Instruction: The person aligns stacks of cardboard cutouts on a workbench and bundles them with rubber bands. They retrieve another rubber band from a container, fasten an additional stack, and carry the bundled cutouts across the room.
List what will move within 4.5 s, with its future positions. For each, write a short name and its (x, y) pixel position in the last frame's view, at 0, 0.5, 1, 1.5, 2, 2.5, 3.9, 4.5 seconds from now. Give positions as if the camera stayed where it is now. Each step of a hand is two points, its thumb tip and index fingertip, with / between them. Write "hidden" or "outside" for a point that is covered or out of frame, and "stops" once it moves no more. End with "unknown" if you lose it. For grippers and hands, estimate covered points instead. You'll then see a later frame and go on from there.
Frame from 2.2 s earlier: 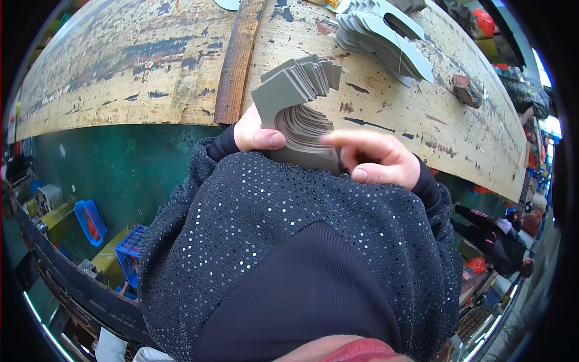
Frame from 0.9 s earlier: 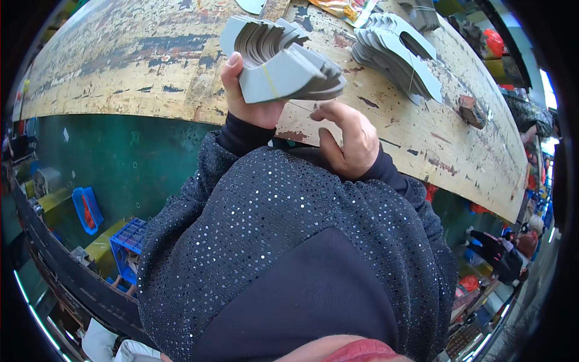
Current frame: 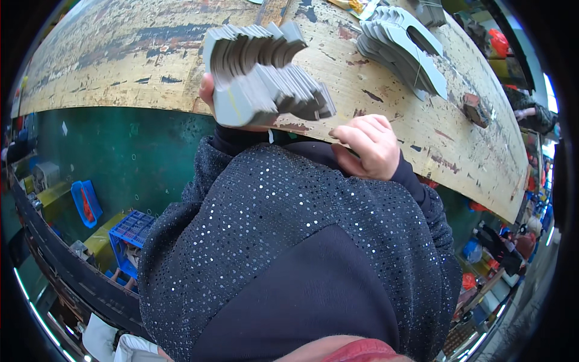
thick stack of grey cardboard cutouts: (262, 80) (278, 48) (271, 91) (285, 96) (298, 95) (311, 97) (312, 119) (338, 108)
yellow rubber band: (233, 101) (256, 94) (279, 87) (288, 95) (295, 102) (311, 110) (314, 137) (374, 131)
left hand: (201, 76)/(253, 42) (209, 44)/(286, 21) (212, 76)/(294, 54) (230, 79)/(302, 60) (244, 83)/(303, 67) (283, 89)/(325, 64) (283, 124)/(321, 88) (320, 103)/(348, 79)
right hand: (340, 146)/(336, 134) (334, 100)/(342, 118) (359, 137)/(324, 105) (338, 107)/(332, 120) (345, 79)/(328, 110) (334, 79)/(325, 103) (361, 162)/(325, 121) (365, 157)/(352, 93)

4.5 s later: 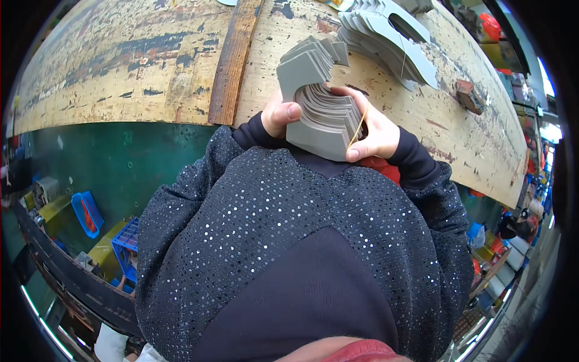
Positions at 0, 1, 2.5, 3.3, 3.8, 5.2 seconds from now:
thick stack of grey cardboard cutouts: (318, 107) (327, 80) (329, 74) (337, 106) (340, 124) (331, 107)
yellow rubber band: (358, 129) hidden hidden (387, 81) (406, 71) hidden
left hand: (296, 105)/(328, 76) (342, 54)/(343, 58) (346, 49)/(342, 53) (332, 92)/(349, 84) (325, 109)/(352, 105) (320, 107)/(350, 83)
right hand: (348, 157)/(335, 89) (345, 121)/(330, 88) (330, 97)/(319, 68) (347, 83)/(346, 63) (336, 114)/(359, 18) (380, 36)/(337, 27)

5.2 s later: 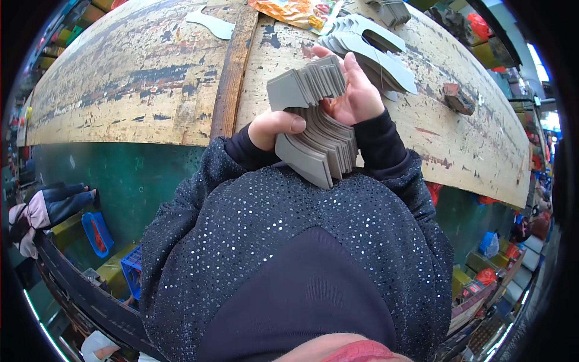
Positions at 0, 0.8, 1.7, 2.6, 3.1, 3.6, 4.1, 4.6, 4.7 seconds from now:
thick stack of grey cardboard cutouts: (312, 122) (290, 125) (267, 100) (254, 114) (297, 84) (253, 82) (264, 76) (316, 100) (338, 100)
yellow rubber band: hidden (322, 106) (305, 111) (261, 116) (258, 101) (256, 86) (252, 92) (316, 108) (338, 112)
left hand: (296, 121)/(325, 99) (272, 124)/(311, 101) (255, 95)/(280, 76) (227, 106)/(282, 71) (295, 112)/(293, 65) (236, 83)/(249, 61) (228, 66)/(262, 55) (309, 83)/(320, 78) (335, 81)/(342, 79)
right hand: (351, 53)/(314, 51) (336, 113)/(331, 92) (332, 143)/(308, 113) (331, 104)/(307, 98) (293, 131)/(288, 87) (290, 140)/(317, 73) (292, 103)/(295, 90) (319, 131)/(330, 95) (344, 131)/(353, 97)

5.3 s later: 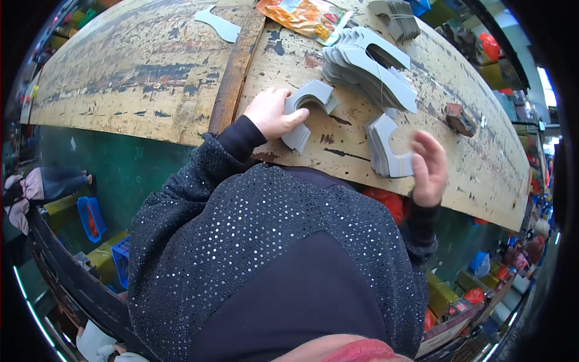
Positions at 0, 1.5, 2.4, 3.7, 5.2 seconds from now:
thin stack of grey cardboard cutouts: (306, 107) (293, 117) (383, 274) (463, 292) (501, 252)
left hand: (303, 114)/(289, 98) (287, 114)/(276, 98) (381, 271)/(395, 263) (464, 294)/(463, 295) (501, 249)/(502, 247)
right hand: (410, 155)/(417, 131) (292, 108)/(283, 107) (391, 267)/(413, 254) (479, 294)/(477, 284) (516, 195)/(516, 190)

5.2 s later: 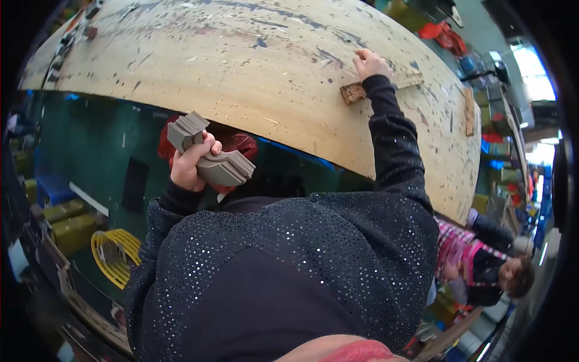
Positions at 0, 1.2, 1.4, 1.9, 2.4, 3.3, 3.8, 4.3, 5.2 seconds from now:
thin stack of grey cardboard cutouts: (208, 152) (121, 230) (94, 245) (66, 223) (38, 177) (32, 115) (40, 92) (38, 86) (32, 83)
white rubber band: hidden hidden hidden hidden (42, 164) (38, 108) (44, 96) (40, 91) (32, 84)
left hand: (207, 144)/(205, 136) (119, 230)/(116, 218) (94, 245)/(84, 236) (63, 222)/(59, 213) (37, 176)/(37, 173) (32, 115)/(30, 109) (38, 93)/(39, 87) (35, 87)/(37, 83) (31, 83)/(33, 81)
right hand: (355, 58)/(357, 53) (112, 206)/(113, 213) (86, 218)/(87, 225) (54, 203)/(53, 211) (43, 159)/(41, 166) (36, 114)/(40, 105) (42, 101)/(46, 91) (36, 96)/(43, 87) (31, 94)/(32, 87)

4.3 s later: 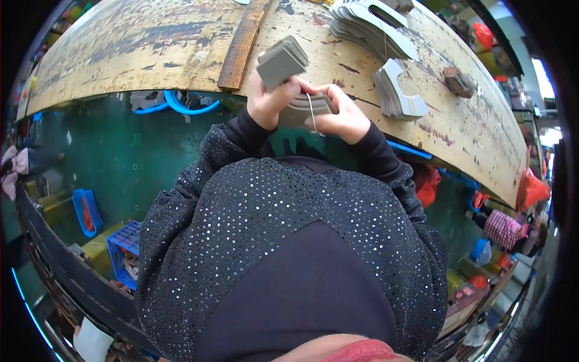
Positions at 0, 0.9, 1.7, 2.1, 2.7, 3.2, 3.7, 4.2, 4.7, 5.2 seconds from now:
thick stack of grey cardboard cutouts: (396, 92) (396, 92) (396, 92) (396, 92) (396, 92) (396, 92) (396, 92) (399, 93) (386, 99) (353, 77)
thin stack of grey cardboard cutouts: (294, 86) (277, 62) (283, 51) (295, 47) (313, 89) (294, 71) (312, 73) (374, 90) (354, 98) (327, 76)
yellow rubber band: (409, 107) (409, 107) (409, 107) (409, 107) (409, 107) (409, 107) (409, 107) (394, 103) (377, 99) (356, 94)
white rubber band: (311, 110) (309, 75) (305, 68) (300, 73) (319, 113) (308, 85) (320, 87) (371, 108) (353, 110) hidden
left hand: (295, 87)/(298, 73) (272, 61)/(283, 55) (259, 46)/(274, 43) (282, 39)/(294, 37) (300, 98)/(322, 63) (287, 70)/(283, 53) (312, 61)/(312, 59) (386, 76)/(380, 80) (363, 77)/(362, 79) (333, 51)/(343, 61)
right hand: (308, 125)/(311, 100) (319, 118)/(332, 92) (341, 105)/(348, 102) (334, 94)/(334, 116) (338, 119)/(320, 95) (321, 113)/(342, 90) (344, 129)/(349, 123) (413, 84)/(400, 87) (390, 91)/(378, 84) (342, 61)/(331, 53)

